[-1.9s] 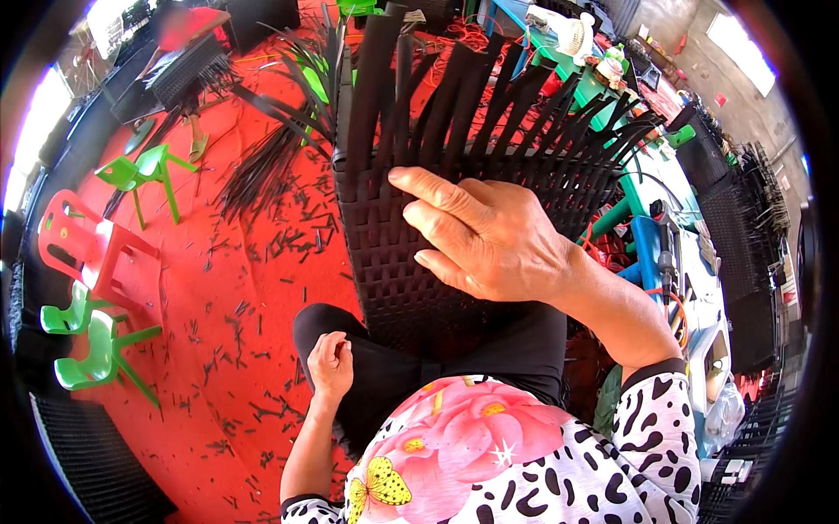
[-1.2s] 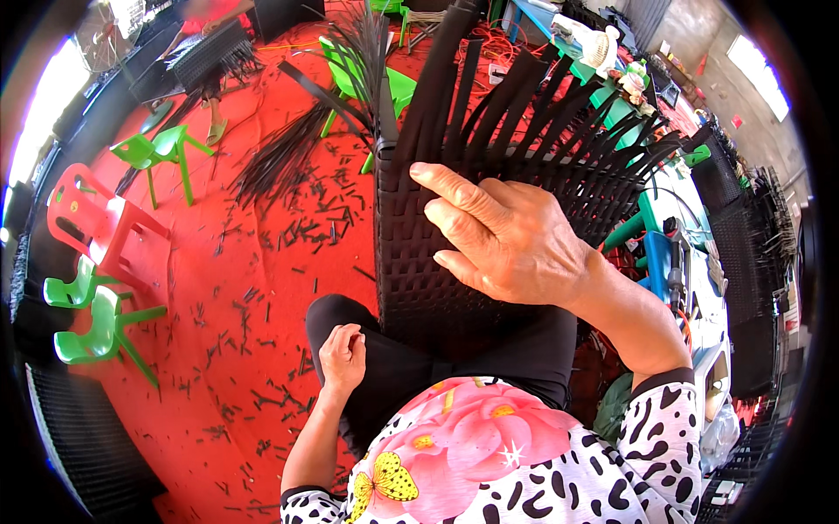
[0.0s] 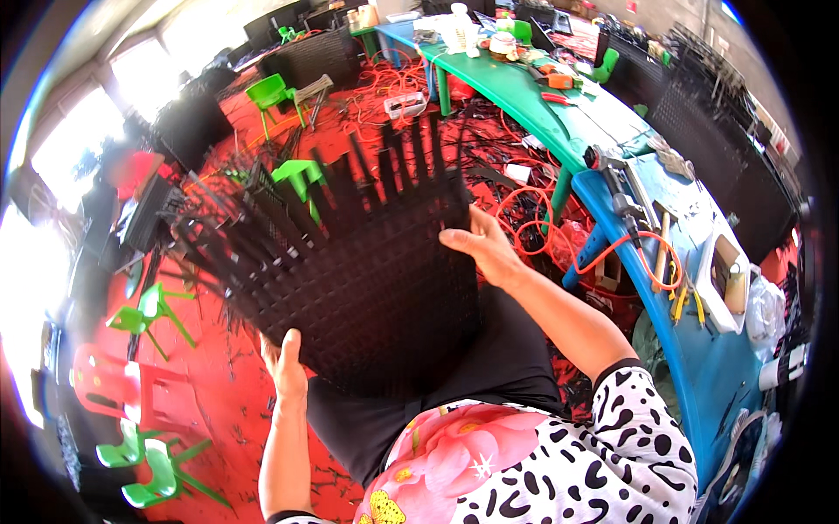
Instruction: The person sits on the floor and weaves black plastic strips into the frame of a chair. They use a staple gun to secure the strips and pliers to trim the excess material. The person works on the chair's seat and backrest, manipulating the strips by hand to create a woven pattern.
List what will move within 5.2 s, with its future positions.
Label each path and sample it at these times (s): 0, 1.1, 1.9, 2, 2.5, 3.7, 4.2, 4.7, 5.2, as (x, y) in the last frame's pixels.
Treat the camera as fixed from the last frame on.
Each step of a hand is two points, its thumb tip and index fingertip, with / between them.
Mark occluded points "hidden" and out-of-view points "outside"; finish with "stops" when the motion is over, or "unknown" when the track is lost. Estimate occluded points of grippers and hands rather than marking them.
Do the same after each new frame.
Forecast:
black woven wicker chair frame: (357, 278) (388, 296) (397, 269) (393, 271) (374, 278) (297, 309) (294, 312) (313, 309) (341, 288)
left hand: (291, 334)/(270, 305) (378, 405)/(361, 392) (479, 286)/(485, 273) (471, 274)/(472, 258) (450, 282)/(443, 273) (488, 298)/(476, 291) (482, 291)/(473, 288) (469, 287)/(469, 270) (453, 285)/(441, 244)
right hand: (443, 237)/(435, 209) (474, 282)/(463, 252) (464, 252)/(458, 255) (464, 251)/(459, 255) (459, 269)/(462, 262) (475, 262)/(490, 276) (473, 259)/(490, 270) (472, 258)/(478, 268) (470, 259)/(473, 242)

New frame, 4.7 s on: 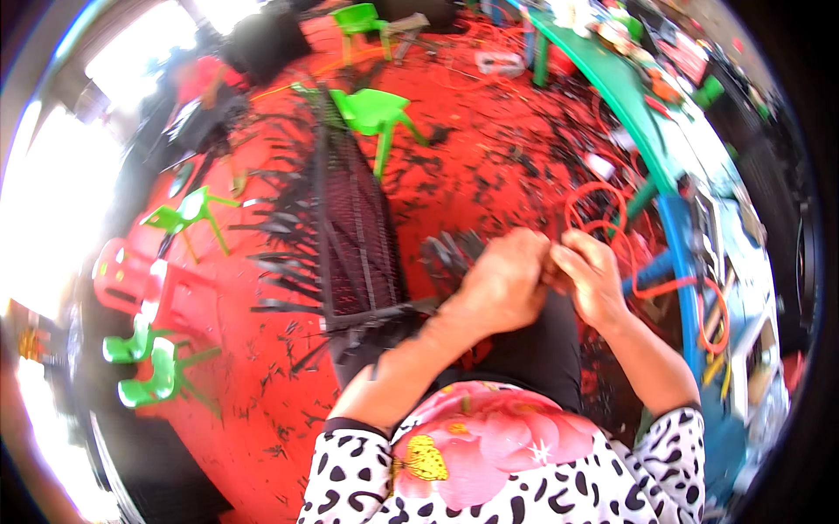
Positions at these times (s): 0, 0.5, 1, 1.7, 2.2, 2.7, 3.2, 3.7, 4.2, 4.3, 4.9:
black woven wicker chair frame: (367, 255) (410, 244) (396, 243) (394, 251) (384, 253) (394, 249) (410, 238) (421, 235) (426, 228) (427, 229) (434, 223)
left hand: (541, 279)/(547, 262) (534, 278)/(537, 229) (539, 287)/(537, 232) (533, 290)/(533, 276) (534, 287)/(536, 276) (530, 293)/(518, 279) (523, 292)/(521, 283) (518, 291)/(526, 275) (524, 291)/(528, 273) stops
right hand: (556, 250)/(559, 263) (556, 252)/(565, 235) (532, 291)/(539, 276) (555, 280)/(558, 301) (542, 283)/(557, 297) (546, 280)/(554, 291) (561, 306)/(558, 295) (561, 281)/(558, 274) (559, 301)/(560, 294) (558, 295)/(560, 288) (549, 299)/(550, 295)

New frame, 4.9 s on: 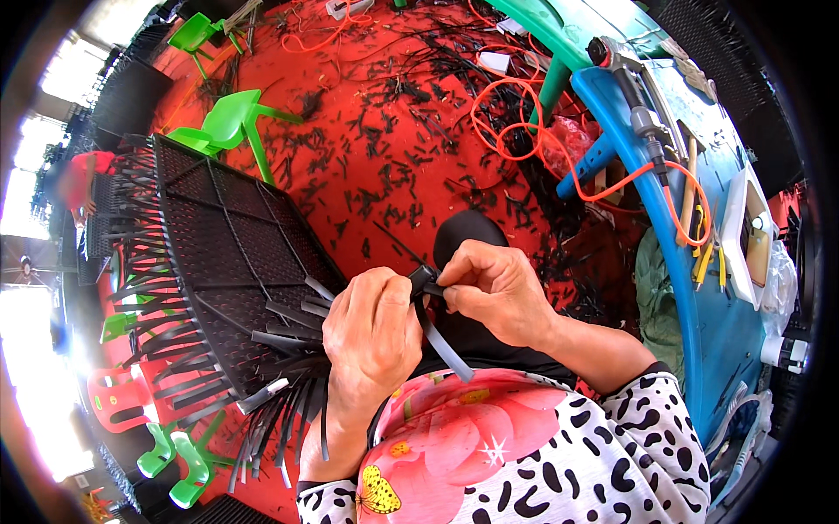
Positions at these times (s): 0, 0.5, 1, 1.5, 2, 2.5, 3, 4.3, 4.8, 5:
black woven wicker chair frame: (257, 282) (257, 273) (257, 274) (258, 289) (285, 297) (310, 293) (292, 300) (258, 297) (253, 297) (263, 301)
left hand: (414, 296)/(405, 281) (401, 304)/(405, 284) (402, 303)/(405, 283) (401, 303)/(405, 280) (395, 290)/(395, 278) (381, 281)/(384, 275) (380, 293)/(378, 286) (391, 292)/(395, 274) (381, 280)/(389, 273) (388, 290)/(392, 277)
right hand: (448, 293)/(447, 288) (444, 295)/(444, 287) (439, 294)/(438, 286) (466, 299)/(461, 275) (459, 254)/(442, 243) (445, 279)/(431, 269) (408, 267)/(389, 259) (397, 266)/(414, 279) (396, 261)/(415, 278) (394, 259)/(414, 275)

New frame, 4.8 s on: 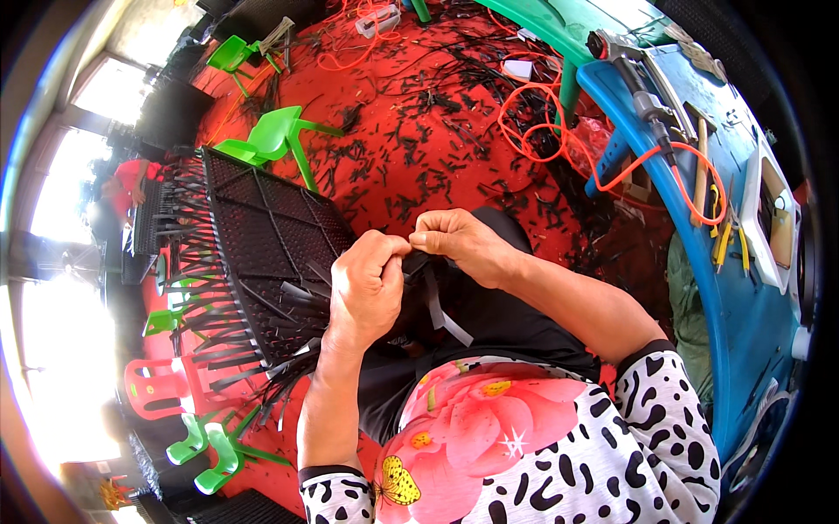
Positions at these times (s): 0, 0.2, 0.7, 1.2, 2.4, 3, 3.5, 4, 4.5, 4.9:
black woven wicker chair frame: (288, 266) (296, 268) (311, 262) (309, 264) (305, 274) (296, 277) (288, 277) (279, 277) (281, 274) (288, 271)
left hand: (396, 254)/(402, 248) (401, 263)/(403, 251) (403, 254)/(406, 247) (400, 252)/(402, 247) (397, 253)/(403, 247) (400, 251)/(404, 245) (404, 252)/(405, 245) (409, 255)/(407, 251) (409, 260)/(413, 252) (417, 270)/(420, 261)
right hand: (409, 239)/(426, 254) (407, 237)/(425, 252) (403, 235)/(413, 251) (416, 238)/(408, 249) (440, 265)/(430, 248) (437, 273)/(432, 260) (432, 263)/(441, 252) (441, 270)/(446, 263) (432, 256)/(423, 244) (433, 257)/(429, 251)

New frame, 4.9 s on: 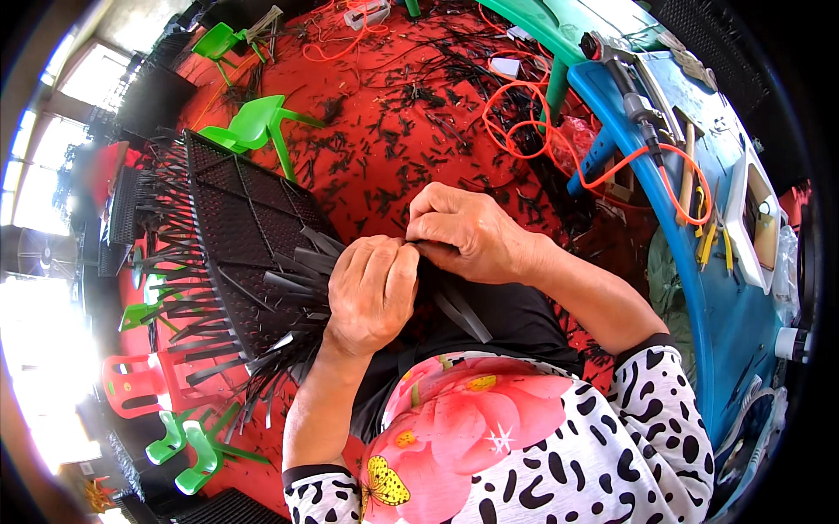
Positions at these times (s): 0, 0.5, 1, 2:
black woven wicker chair frame: (270, 255) (284, 253) (287, 254) (285, 246)

